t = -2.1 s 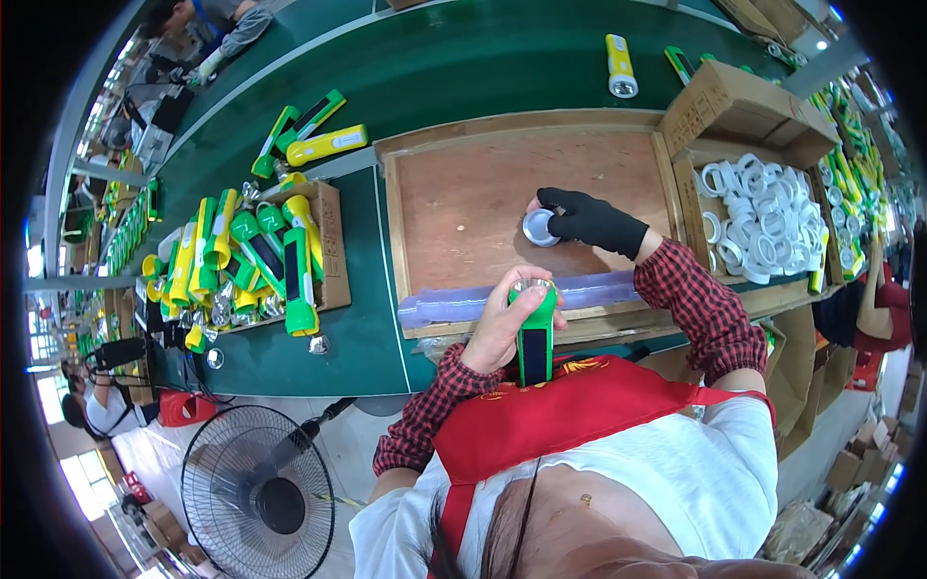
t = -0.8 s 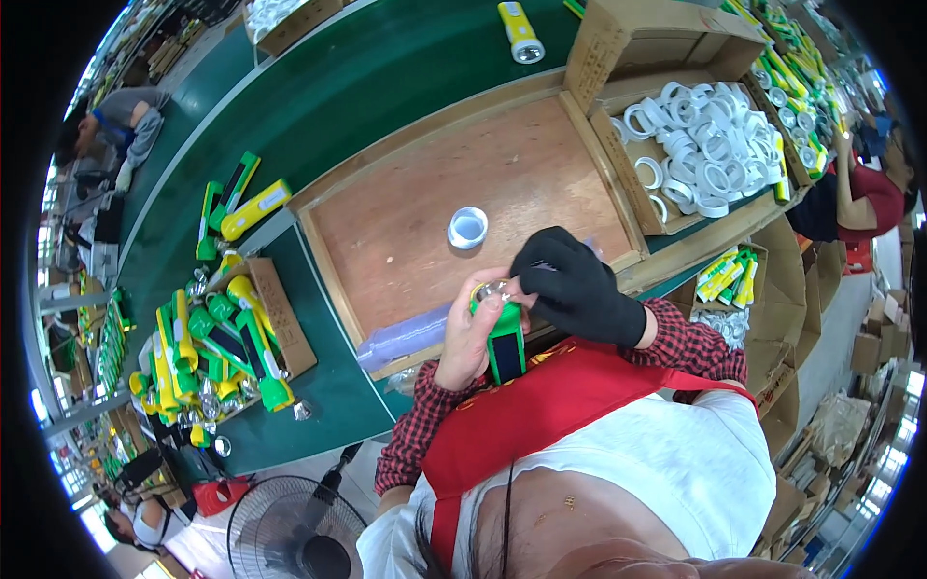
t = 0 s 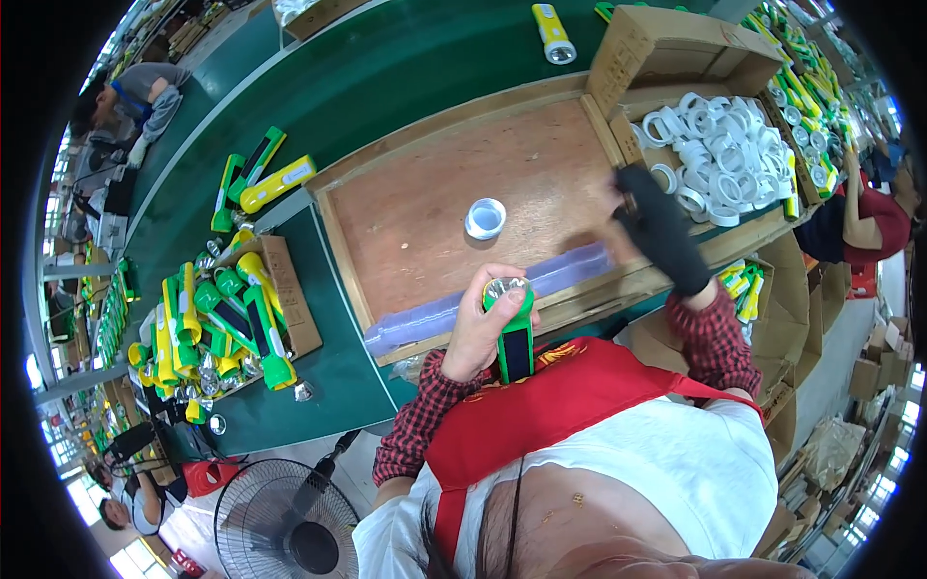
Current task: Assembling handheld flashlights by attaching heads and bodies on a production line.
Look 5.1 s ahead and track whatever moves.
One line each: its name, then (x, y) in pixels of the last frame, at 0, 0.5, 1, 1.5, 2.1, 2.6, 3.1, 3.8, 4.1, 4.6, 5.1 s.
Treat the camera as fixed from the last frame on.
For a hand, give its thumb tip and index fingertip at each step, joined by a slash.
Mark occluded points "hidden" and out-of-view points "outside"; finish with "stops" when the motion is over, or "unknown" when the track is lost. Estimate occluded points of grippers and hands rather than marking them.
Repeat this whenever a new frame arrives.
green and yellow flashlight: (513, 331) (511, 343) (506, 341) (500, 348) (494, 330) (493, 291) (466, 234) (396, 57) (485, 43) (511, 49) (511, 49)
green and yellow flashlight: (278, 184) (278, 184) (278, 184) (278, 184) (278, 184) (278, 184) (278, 184) (278, 184) (308, 154) (308, 236) (485, 337)
white plastic ring: hidden hidden hidden (490, 298) (508, 278) (505, 223) (486, 193) (433, 35) (476, 48) (528, 70) (528, 70)
left hand: (520, 291)/(520, 275) (524, 290)/(526, 280) (515, 290)/(525, 281) (510, 303)/(525, 280) (526, 293)/(519, 247) (530, 318)/(519, 284) (477, 276)/(458, 252) (310, 162)/(278, 170) (284, 154)/(285, 166) (375, 169)/(321, 140) (490, 272)/(500, 249)
right hand: (614, 214)/(612, 179) (680, 187)/(666, 171) (681, 162)/(675, 137) (510, 286)/(486, 273) (507, 288)/(498, 249) (496, 248)/(487, 206) (467, 214)/(475, 189) (432, 42)/(436, 34) (499, 76)/(498, 57) (373, 98)/(364, 114) (511, 286)/(488, 274)

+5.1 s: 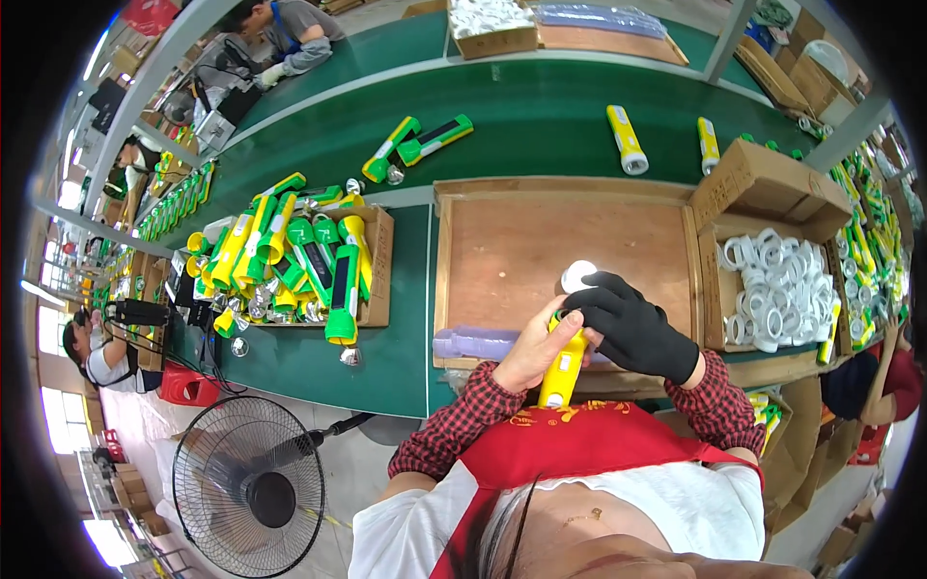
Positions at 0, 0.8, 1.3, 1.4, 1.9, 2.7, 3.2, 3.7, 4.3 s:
green and yellow flashlight: (563, 359) (558, 374) (570, 380) (565, 383) (563, 388) (566, 393) (577, 368) (584, 343) (580, 345)
clear round lens: hidden (585, 293) (580, 342) (574, 344) (568, 348) hidden hidden hidden hidden
white plastic ring: hidden hidden hidden hidden (750, 282) (579, 364) (623, 315) (627, 299) (622, 297)
left hand: (578, 314)/(586, 301) (562, 321)/(576, 326) (584, 342)/(592, 335) (582, 344)/(586, 341) (580, 350)/(585, 343) (552, 330)/(595, 348) (572, 385)/(593, 376) (604, 357)/(595, 326) (602, 361)/(600, 337)
right hand: (590, 331)/(576, 314) (582, 317)/(596, 293) (624, 344)/(631, 313) (698, 312)/(709, 297) (739, 293)/(751, 283) (565, 385)/(575, 354) (593, 334)/(598, 299) (594, 305)/(601, 277) (594, 305)/(600, 284)

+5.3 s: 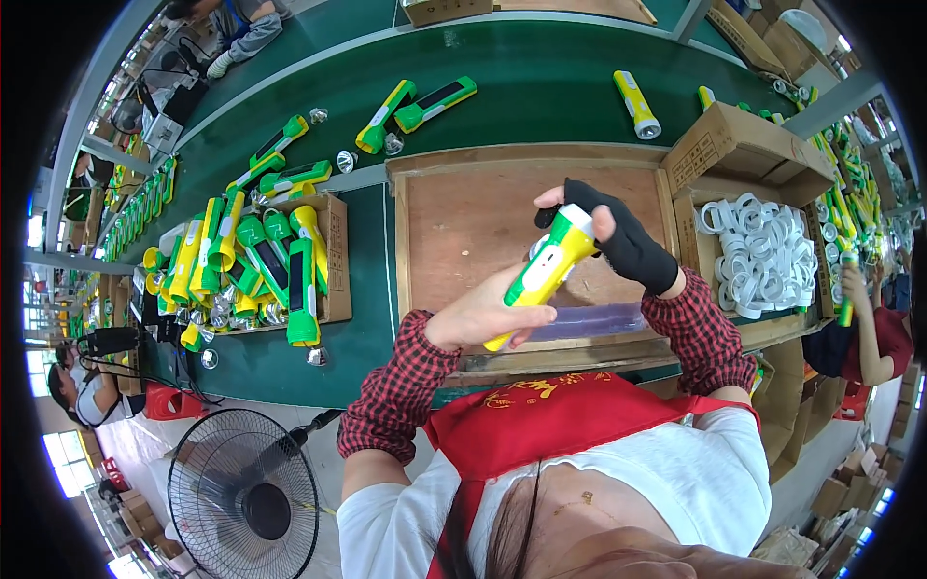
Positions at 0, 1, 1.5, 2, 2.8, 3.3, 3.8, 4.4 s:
green and yellow flashlight: (540, 276) (516, 193) (533, 164) (597, 93) (613, 104) stops
green and yellow flashlight: (436, 104) (436, 104) (436, 104) (457, 101) (467, 330) (532, 358) (528, 356) (536, 358)
clear round lens: hidden hidden hidden hidden hidden hidden (554, 245) (526, 316)
white plastic ring: (578, 221) (540, 157) (550, 128) (575, 128) (623, 130) stops
left hand: (555, 319)/(556, 299) (520, 228)/(491, 202) (537, 195)/(508, 173) (441, 116)/(432, 119) (554, 228)/(516, 196) (547, 301)/(553, 295) (526, 299)/(536, 300) (539, 313)/(543, 308)
right hand: (594, 221)/(546, 209) (544, 124)/(511, 149) (545, 108)/(535, 129) (591, 122)/(597, 105) (535, 176)/(521, 160) (568, 288)/(554, 264) (567, 237)/(570, 228) (682, 271)/(682, 269)

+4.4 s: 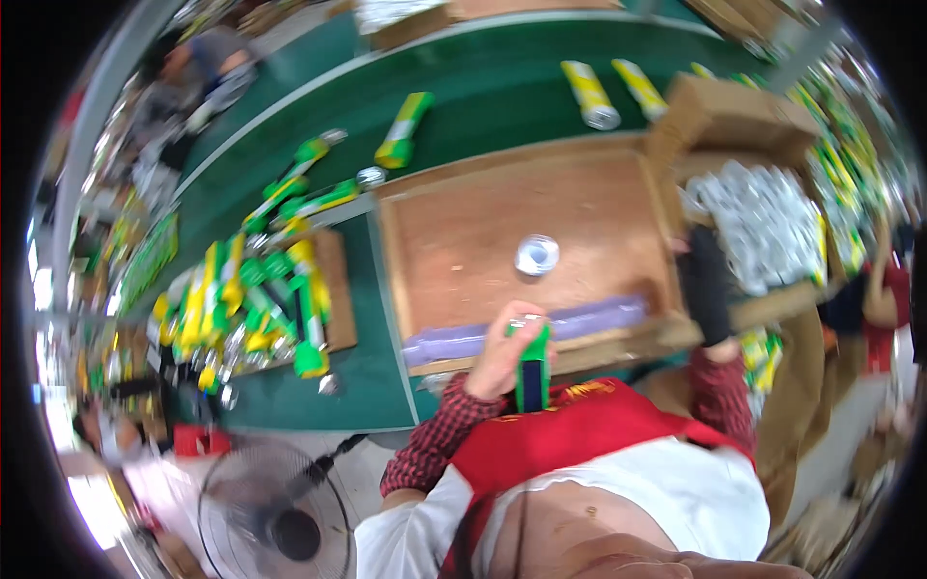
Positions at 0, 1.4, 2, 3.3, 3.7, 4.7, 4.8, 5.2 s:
green and yellow flashlight: (532, 365) (527, 365) (529, 371) (545, 313) (538, 344) (518, 312) (519, 311) (513, 253)
white plastic ring: hidden (687, 200) (529, 319) (567, 253) (571, 278) (540, 240) (537, 239) (528, 186)
left hand: (540, 319)/(544, 313) (542, 320)/(551, 312) (540, 331)/(556, 318) (572, 340)/(561, 322) (563, 338)/(573, 334) (533, 301)/(553, 305) (544, 301)/(555, 299) (545, 248)/(538, 255)
right hand: (684, 260)/(684, 257) (700, 193)/(691, 194) (540, 322)/(518, 308) (540, 277)/(536, 243) (540, 292)/(540, 274) (559, 221)/(507, 228) (543, 218)/(507, 234) (528, 166)/(517, 189)

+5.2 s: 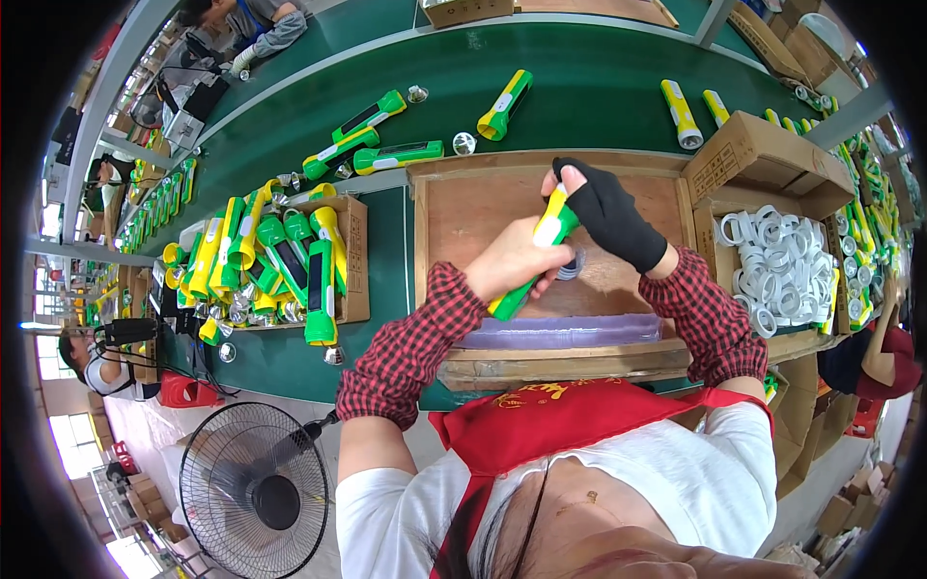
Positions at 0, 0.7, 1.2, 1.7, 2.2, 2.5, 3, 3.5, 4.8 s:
green and yellow flashlight: (536, 253) (619, 99) (654, 116) stops
green and yellow flashlight: (505, 104) (511, 93) (548, 247) (559, 365) (547, 366) (549, 361) (571, 364) (568, 367) (559, 380)
clear round lens: hidden hidden hidden hidden (572, 256) (580, 292) (572, 321) (569, 323) hidden
white plastic ring: (562, 190) (625, 158) (663, 141) stops
white plastic ring: hidden hidden hidden hidden hidden hidden (752, 310) (733, 302) (571, 351)
left hand: (572, 255)/(562, 260) (493, 95)/(493, 104) (542, 193)/(554, 180) (566, 301)/(583, 297) (555, 309)/(563, 309) (554, 307)/(565, 303) (576, 320)/(588, 306) (579, 325)/(582, 316) (551, 320)/(589, 335)
right hand: (568, 170)/(552, 191) (617, 126)/(626, 113) (564, 152)/(559, 168) (580, 322)/(582, 309) (584, 250)/(587, 240) (596, 281)/(594, 284) (612, 311)/(607, 306) (730, 309)/(733, 309) (560, 367)/(563, 340)

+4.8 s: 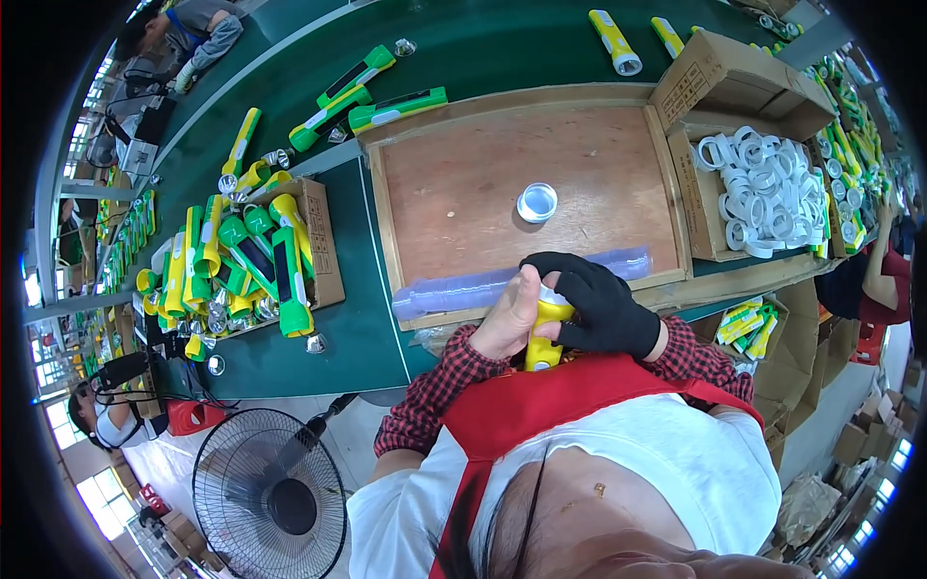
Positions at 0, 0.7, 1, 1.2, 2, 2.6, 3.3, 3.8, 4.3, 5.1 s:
green and yellow flashlight: (546, 330) (562, 303) (568, 271) (571, 265) (542, 252) (567, 27) (593, 42) stops
green and yellow flashlight: (398, 109) (398, 109) (398, 109) (398, 109) (398, 109) (398, 109) (470, 133) (543, 306) (539, 311) (543, 318)
clear round lens: hidden hidden hidden hidden hidden hidden hidden hidden (542, 198) (546, 272)
white plastic ring: (553, 297) (589, 231) (599, 207) (600, 204) (575, 185) (596, 106) (605, 65) stops
left hand: (527, 266)/(573, 278) (545, 327)/(592, 329) (586, 325)/(595, 295) (583, 320)/(589, 283) (558, 287)/(557, 268) (384, 95)/(388, 110) (475, 82)/(443, 52) (539, 247)/(557, 236) (540, 259)/(547, 255) (554, 267)/(560, 260)
right hand: (546, 316)/(544, 286) (584, 278)/(585, 225) (586, 241)/(598, 199) (584, 241)/(595, 196) (577, 172)/(548, 179) (572, 51)/(580, 27) (498, 35)/(482, 23) (558, 275)/(544, 255) (550, 194)/(553, 180) (717, 164)/(716, 154)

